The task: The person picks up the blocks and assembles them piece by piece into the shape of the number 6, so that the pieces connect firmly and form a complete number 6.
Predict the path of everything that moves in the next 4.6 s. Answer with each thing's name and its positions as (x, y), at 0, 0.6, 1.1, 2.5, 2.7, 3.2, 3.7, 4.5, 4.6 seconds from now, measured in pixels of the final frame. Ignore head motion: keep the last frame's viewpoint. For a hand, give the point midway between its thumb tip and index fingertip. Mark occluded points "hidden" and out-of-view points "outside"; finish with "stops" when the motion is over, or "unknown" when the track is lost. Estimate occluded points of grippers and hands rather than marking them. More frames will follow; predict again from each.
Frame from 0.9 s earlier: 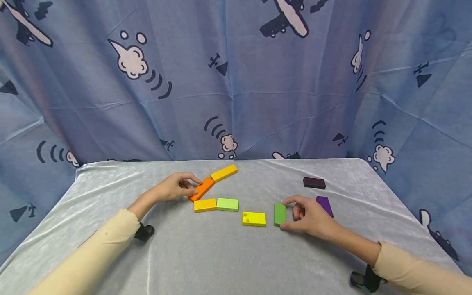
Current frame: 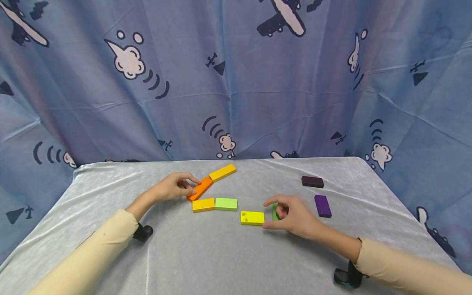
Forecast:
bright yellow block with markings: (252, 218) (253, 217) (253, 219) (279, 238) stops
green block: (276, 213) (276, 213) (276, 213) (276, 213) (276, 213) (278, 213) (276, 210) (254, 213) (253, 214)
right hand: (271, 216) (261, 220) (262, 220) (290, 220) (289, 212) (284, 212) (282, 211) (260, 213) (259, 213)

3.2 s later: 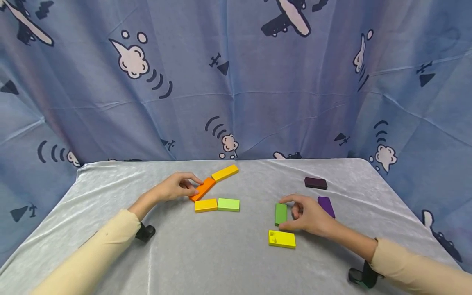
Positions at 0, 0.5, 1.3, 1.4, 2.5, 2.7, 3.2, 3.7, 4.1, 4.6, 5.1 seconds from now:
green block: (281, 215) (279, 211) (257, 214) (256, 215) (243, 222) stops
right hand: (287, 214) (285, 212) (263, 214) (262, 215) (249, 223) (248, 223) (247, 222) (247, 222) (248, 221) (263, 215) (288, 213)

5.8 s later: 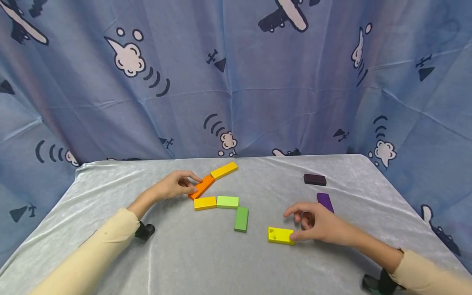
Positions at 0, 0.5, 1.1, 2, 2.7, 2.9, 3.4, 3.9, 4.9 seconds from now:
bright yellow block with markings: (281, 235) (281, 235) (280, 235) (274, 233) (251, 235) (244, 235) (232, 236) (225, 235) (222, 235)
right hand: (296, 226) (296, 231) (293, 236) (285, 235) (262, 237) (255, 237) (243, 238) (235, 237) (232, 236)

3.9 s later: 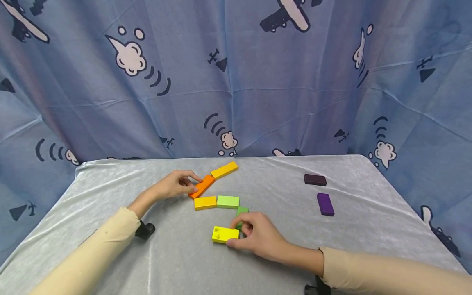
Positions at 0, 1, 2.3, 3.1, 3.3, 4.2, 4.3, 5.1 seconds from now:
right hand: (236, 237) (233, 236) (232, 235) (234, 235) (234, 235) (244, 229) (250, 227) (297, 207)

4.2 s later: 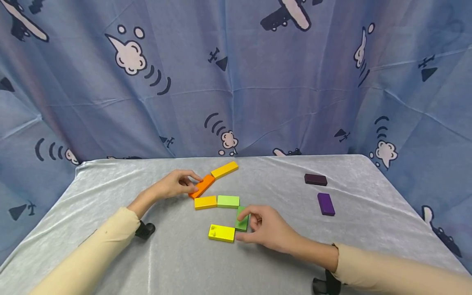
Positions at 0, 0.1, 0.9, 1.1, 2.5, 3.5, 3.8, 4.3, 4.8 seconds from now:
dark maroon block: (316, 179) (316, 179) (316, 179) (316, 179) (316, 179) (316, 179) (316, 179) (314, 174) (295, 177)
right hand: (245, 229) (250, 227) (298, 207) (308, 203) (334, 184) (323, 179) (323, 179) (321, 176) (302, 179)

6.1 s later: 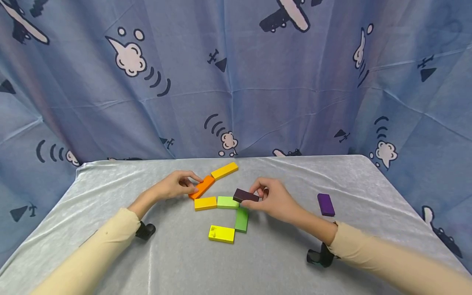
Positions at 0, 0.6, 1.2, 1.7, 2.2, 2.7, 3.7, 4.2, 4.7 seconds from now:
dark maroon block: (246, 197) (222, 207) (206, 215) (199, 221) (195, 221) (195, 221) stops
right hand: (254, 200) (231, 209) (215, 217) (208, 222) (202, 221) stops

